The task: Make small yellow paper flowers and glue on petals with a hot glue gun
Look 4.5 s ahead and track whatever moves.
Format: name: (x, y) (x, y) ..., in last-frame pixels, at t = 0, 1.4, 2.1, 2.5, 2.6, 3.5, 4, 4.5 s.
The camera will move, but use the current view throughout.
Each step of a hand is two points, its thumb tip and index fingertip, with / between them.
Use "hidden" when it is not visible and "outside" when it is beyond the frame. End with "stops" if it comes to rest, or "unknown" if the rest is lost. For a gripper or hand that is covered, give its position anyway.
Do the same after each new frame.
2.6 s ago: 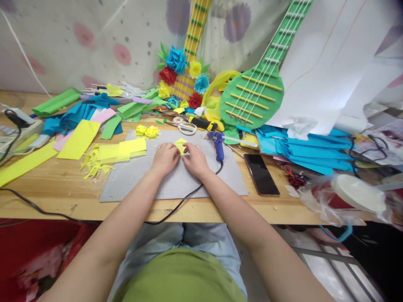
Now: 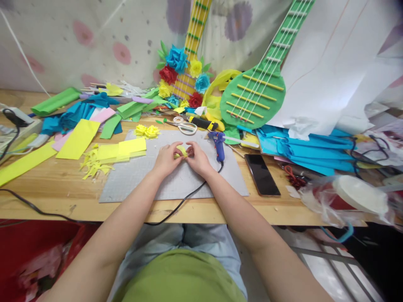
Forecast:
left hand: (182, 157)/(184, 144) (180, 156)/(181, 147) (182, 157)/(181, 157) (180, 158)/(181, 156) (179, 158)/(181, 156) (178, 156)/(179, 152) (172, 159)/(177, 152) (169, 155)/(171, 151)
right hand: (187, 159)/(185, 145) (189, 156)/(185, 146) (187, 157)/(182, 148) (190, 157)/(181, 149) (191, 158)/(182, 149) (191, 158)/(184, 148) (187, 159)/(182, 149) (182, 160)/(177, 156)

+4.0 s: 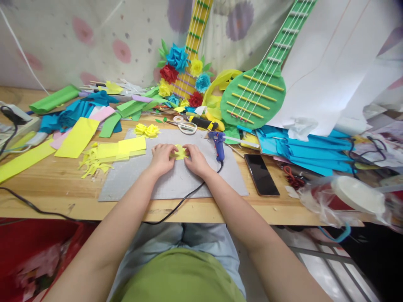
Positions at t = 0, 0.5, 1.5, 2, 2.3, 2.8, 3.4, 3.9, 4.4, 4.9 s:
left hand: (172, 158)/(177, 152) (169, 154)/(172, 151) (176, 155)/(178, 151) (177, 153)/(176, 147) (177, 153)/(175, 146) (177, 153)/(176, 153) (180, 153)/(180, 153) (171, 155)/(180, 154) (171, 146)/(172, 142) (187, 150)/(189, 146)
right hand: (187, 158)/(182, 149) (183, 159)/(177, 155) (189, 155)/(187, 152) (189, 153)/(186, 148) (189, 153)/(186, 150) (188, 152)/(186, 151) (185, 153)/(185, 152) (192, 153)/(185, 150) (202, 152)/(197, 146) (203, 152)/(198, 146)

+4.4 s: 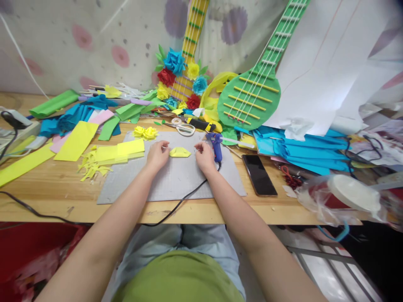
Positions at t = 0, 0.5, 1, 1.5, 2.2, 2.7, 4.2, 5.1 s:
left hand: (168, 148)/(170, 144) (184, 152)/(186, 147) (182, 154)/(184, 151) (179, 145)/(178, 142) (172, 156)/(173, 145) (172, 155)/(177, 152) (177, 154)/(177, 148) (181, 155)/(180, 154)
right hand: (200, 153)/(194, 147) (200, 153)/(195, 147) (200, 153)/(197, 145) (197, 154)/(193, 143) (188, 154)/(182, 147) (186, 158)/(181, 146) (188, 153)/(184, 146) (187, 154)/(186, 147)

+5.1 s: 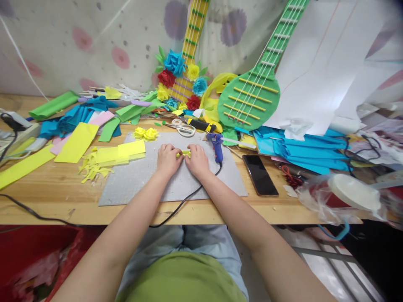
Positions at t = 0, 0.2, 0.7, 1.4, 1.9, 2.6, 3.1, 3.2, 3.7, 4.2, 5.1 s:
left hand: (183, 156)/(182, 155) (179, 156)/(182, 156) (171, 155)/(176, 150) (180, 155)/(179, 154) (176, 159)/(179, 159) (180, 160)/(182, 154) (183, 160)/(183, 153) (182, 157)/(181, 156) (185, 156)/(186, 156) (188, 160)/(188, 158) (191, 160)/(187, 156)
right hand: (188, 155)/(187, 148) (190, 155)/(187, 148) (193, 154)/(188, 148) (189, 155)/(187, 148) (188, 157)/(186, 157) (188, 159)/(186, 157) (189, 158)/(187, 149) (189, 156)/(188, 147) (189, 153)/(192, 144) stops

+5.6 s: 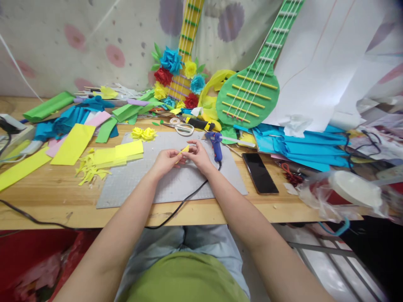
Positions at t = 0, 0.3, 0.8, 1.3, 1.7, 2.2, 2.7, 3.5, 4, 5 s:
left hand: (188, 154)/(185, 157) (189, 155)/(186, 158) (188, 156)/(185, 159) (187, 153)/(185, 156) (186, 153)/(184, 156) (182, 152)/(181, 154) (183, 152)/(179, 156) (176, 147)/(171, 155) (185, 155)/(179, 151) (184, 153)/(182, 153)
right hand: (183, 153)/(188, 144) (184, 150)/(190, 143) (191, 143)/(191, 144) (185, 150)/(189, 144) (189, 147)/(195, 142) (191, 146)/(196, 142) (190, 146)/(196, 142) (192, 145)/(199, 142) (188, 147)/(195, 141) (185, 150)/(187, 147)

